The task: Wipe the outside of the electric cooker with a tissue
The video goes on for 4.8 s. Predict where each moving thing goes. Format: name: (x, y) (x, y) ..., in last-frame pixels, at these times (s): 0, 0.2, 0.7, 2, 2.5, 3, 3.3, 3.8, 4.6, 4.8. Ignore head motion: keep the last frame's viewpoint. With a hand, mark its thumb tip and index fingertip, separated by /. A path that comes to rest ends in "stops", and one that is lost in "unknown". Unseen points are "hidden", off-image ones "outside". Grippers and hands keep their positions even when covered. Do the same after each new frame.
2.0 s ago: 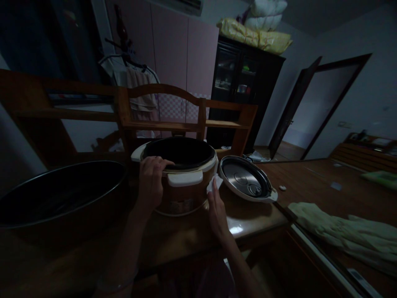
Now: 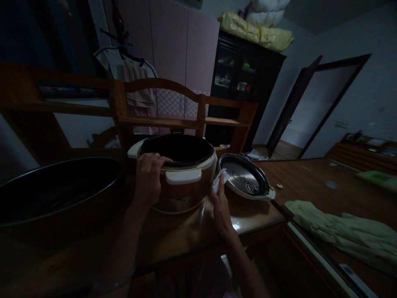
white tissue: (220, 180) (219, 173) (214, 175) (210, 193) (204, 206) (211, 186) (206, 194) (194, 209) (202, 202) (206, 198)
right hand: (214, 190)/(223, 174) (212, 184)/(221, 167) (207, 189)/(216, 170) (206, 199)/(210, 189) (210, 203)/(207, 191) (203, 192)/(213, 181) (196, 203)/(209, 189) (182, 225)/(199, 203) (193, 212)/(206, 197) (200, 204)/(209, 193)

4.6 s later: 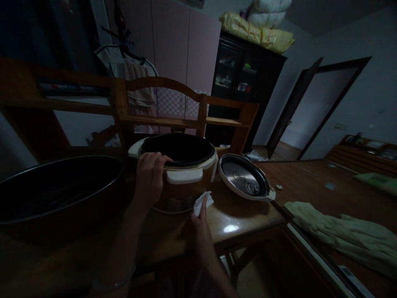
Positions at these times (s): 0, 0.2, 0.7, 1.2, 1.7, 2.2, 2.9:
white tissue: (203, 202) (207, 198) (205, 194) (209, 190) (210, 187) (210, 187) (209, 178)
right hand: (194, 212)/(206, 197) (200, 203)/(209, 193) (194, 204)/(209, 189) (202, 197)/(213, 186) (202, 195)/(214, 181) (204, 193)/(214, 182) (192, 194)/(211, 173)

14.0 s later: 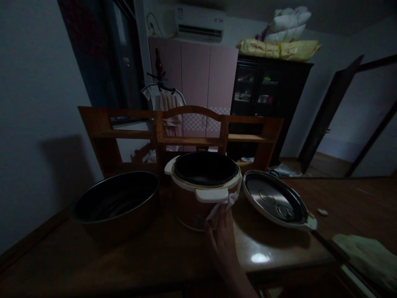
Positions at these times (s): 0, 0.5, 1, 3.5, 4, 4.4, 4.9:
white tissue: (223, 205) (227, 201) (226, 203) (227, 203) (228, 202) (232, 198) (236, 193)
right hand: (207, 223)/(223, 203) (213, 215)/(231, 197) stops

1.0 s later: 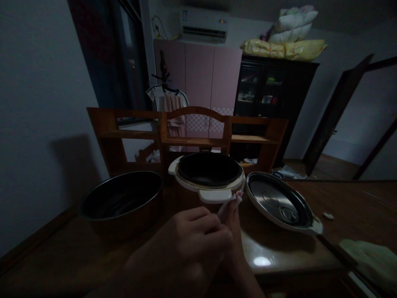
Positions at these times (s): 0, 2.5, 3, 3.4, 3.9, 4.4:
white tissue: (230, 204) (230, 204) (231, 203) (235, 199) (239, 194) (237, 196)

